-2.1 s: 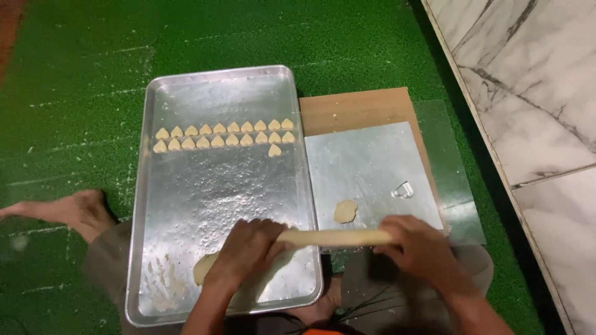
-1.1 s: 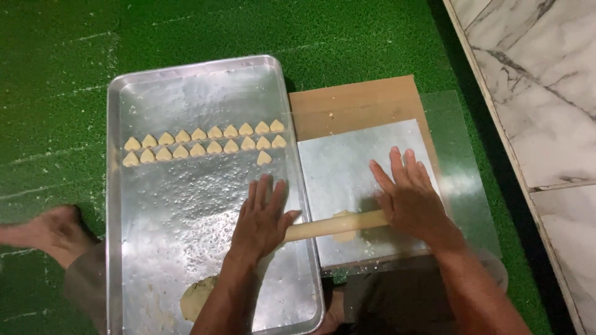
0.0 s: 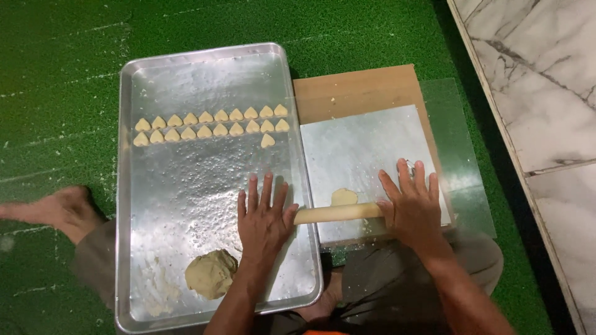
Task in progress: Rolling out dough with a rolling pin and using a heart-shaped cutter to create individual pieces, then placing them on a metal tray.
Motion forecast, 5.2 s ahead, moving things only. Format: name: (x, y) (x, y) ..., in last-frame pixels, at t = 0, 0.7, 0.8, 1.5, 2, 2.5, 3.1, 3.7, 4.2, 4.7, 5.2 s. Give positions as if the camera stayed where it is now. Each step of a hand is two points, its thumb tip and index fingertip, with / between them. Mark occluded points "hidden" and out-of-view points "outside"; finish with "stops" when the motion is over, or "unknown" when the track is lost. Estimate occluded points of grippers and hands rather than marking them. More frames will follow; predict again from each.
wooden rolling pin: (339, 213) (335, 193) (332, 188) (336, 219) (329, 182) (335, 219) (334, 199) (333, 193) (333, 205) (334, 195) (338, 203)
left hand: (299, 203)/(286, 183) (293, 164)/(280, 143) (290, 150)/(276, 132) (299, 221)/(282, 194) (287, 145)/(272, 129) (299, 219)/(281, 191) (299, 185)/(283, 161) (297, 172)/(284, 148) (300, 194)/(283, 169) (299, 178)/(286, 154) (305, 192)/(293, 166)
right hand: (377, 198)/(379, 172) (375, 160)/(379, 133) (373, 149)/(378, 123) (383, 217)/(387, 184) (365, 143)/(373, 116) (375, 216)/(381, 184) (366, 177)/(373, 149) (367, 167)/(372, 140) (367, 190)/(373, 161) (368, 174)/(376, 145) (373, 188)/(380, 161)

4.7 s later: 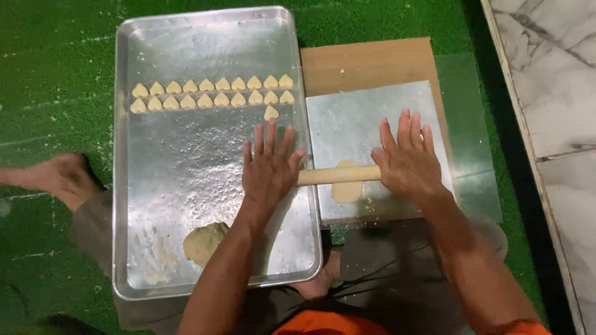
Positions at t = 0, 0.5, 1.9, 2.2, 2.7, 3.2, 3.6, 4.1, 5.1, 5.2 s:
wooden rolling pin: (340, 175) (343, 183) (348, 180) (349, 195) (350, 212) (348, 184) (346, 189) (347, 218) (308, 244) (312, 243)
small flat piece of dough: (347, 182) (347, 183) (350, 189) (348, 190) (346, 185) (349, 186) (348, 179) (349, 184) (334, 198) (332, 202)
left hand: (305, 156)/(291, 130) (310, 170)/(298, 142) (319, 160)/(303, 129) (321, 192)/(303, 158) (316, 238)/(304, 200) (315, 163)/(304, 134) (315, 176)/(303, 144) (300, 223)/(302, 201) (280, 255)/(284, 240) (283, 261)/(288, 241)
right hand: (377, 154)/(387, 124) (381, 169)/(390, 141) (384, 156)/(391, 130) (386, 187)/(392, 158) (384, 231)/(395, 197) (382, 162)/(390, 131) (383, 172)/(389, 143) (390, 231)/(392, 208) (342, 194)/(342, 193) (345, 205)/(342, 202)

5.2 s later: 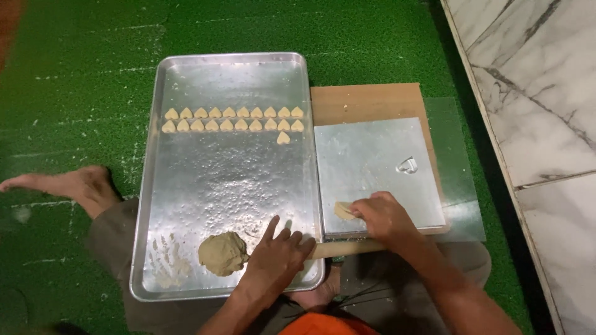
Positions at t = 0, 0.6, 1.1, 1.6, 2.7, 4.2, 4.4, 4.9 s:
wooden rolling pin: (326, 250) (342, 250) (352, 248) stops
small flat piece of dough: (346, 210) (356, 204) (354, 204) (362, 201) (354, 183) (356, 185) (358, 184) (367, 185)
metal heart-shaped cutter: (407, 166) (407, 166) (407, 166) (407, 166) (407, 169) (389, 182) (396, 180) (408, 175)
left hand: (301, 263)/(306, 245) (312, 268)/(320, 246) (335, 211)/(338, 190) (351, 207)/(353, 190) (336, 216)/(342, 189) (359, 172)/(363, 164) (364, 175)/(363, 173) (354, 179)/(355, 179)
right hand: (358, 214)/(355, 211) (362, 178)/(358, 183) (356, 196)/(356, 196) (369, 188)/(367, 187) (409, 176)/(408, 173) (392, 187)/(392, 185) (400, 184)/(399, 183) (410, 183)/(409, 182)

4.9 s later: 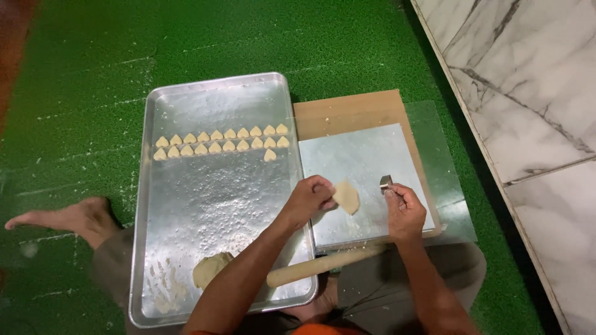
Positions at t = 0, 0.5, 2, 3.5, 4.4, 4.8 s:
metal heart-shaped cutter: (386, 183) (385, 185) (338, 203) stops
left hand: (333, 192)/(335, 192) (347, 221)/(356, 200) (322, 225)/(324, 208) (337, 210)/(335, 198) stops
right hand: (388, 192)/(387, 190) (388, 193)/(388, 191) (340, 206)/(341, 204) (344, 208)/(349, 206) (363, 198)/(355, 196) (352, 209)/(350, 205)

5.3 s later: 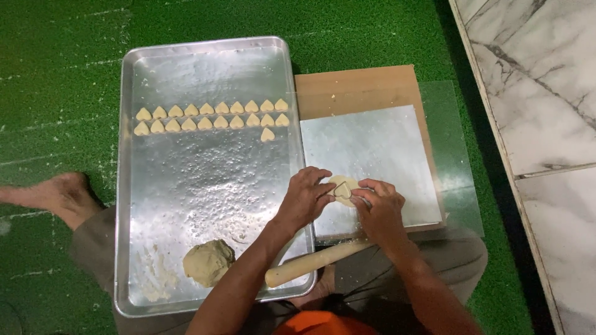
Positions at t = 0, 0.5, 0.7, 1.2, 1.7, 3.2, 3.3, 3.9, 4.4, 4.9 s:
small flat piece of dough: (343, 190) (343, 190) (343, 190) (343, 190) (343, 190) (341, 217) (339, 217) (368, 225) (352, 239) (352, 239)
metal heart-shaped cutter: (342, 191) (341, 191) (341, 191) (343, 185) (346, 185) (339, 193) (339, 193) (340, 192) (358, 185) (363, 174)
left hand: (337, 195)/(337, 183) (340, 196)/(344, 186) (341, 195)/(343, 186) (343, 190)/(344, 182) (342, 179)/(343, 178) (329, 200)/(330, 194) (328, 199)/(329, 194) (336, 201)/(333, 190) (333, 196)/(331, 186) (333, 202)/(334, 190)
right hand: (352, 195)/(351, 193) (345, 196)/(346, 184) (346, 194)/(344, 184) (347, 186)/(344, 182) (347, 190)/(347, 185) (358, 211)/(347, 206) (356, 211)/(345, 209) (388, 214)/(372, 208) (363, 200)/(361, 190) (341, 203)/(349, 189)

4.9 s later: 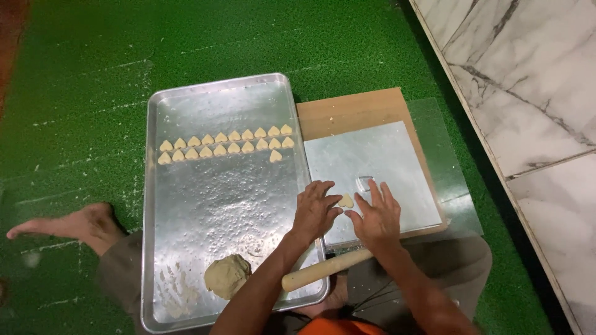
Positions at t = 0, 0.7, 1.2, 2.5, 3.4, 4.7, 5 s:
heart-shaped dough cutout: (346, 202) (344, 203) (343, 204) (340, 210) (304, 217) (272, 158) (273, 159)
left hand: (341, 210)/(341, 200) (341, 210)/(342, 199) (340, 213)/(343, 198) (338, 213)/(339, 208) (302, 223)/(303, 209) (286, 166)/(282, 154) (286, 166)/(283, 155)
right hand: (348, 211)/(355, 198) (347, 210)/(348, 197) (346, 209)/(346, 196) (343, 207)/(340, 203) (323, 226)/(320, 210) (394, 212)/(394, 207) (394, 213)/(394, 208)

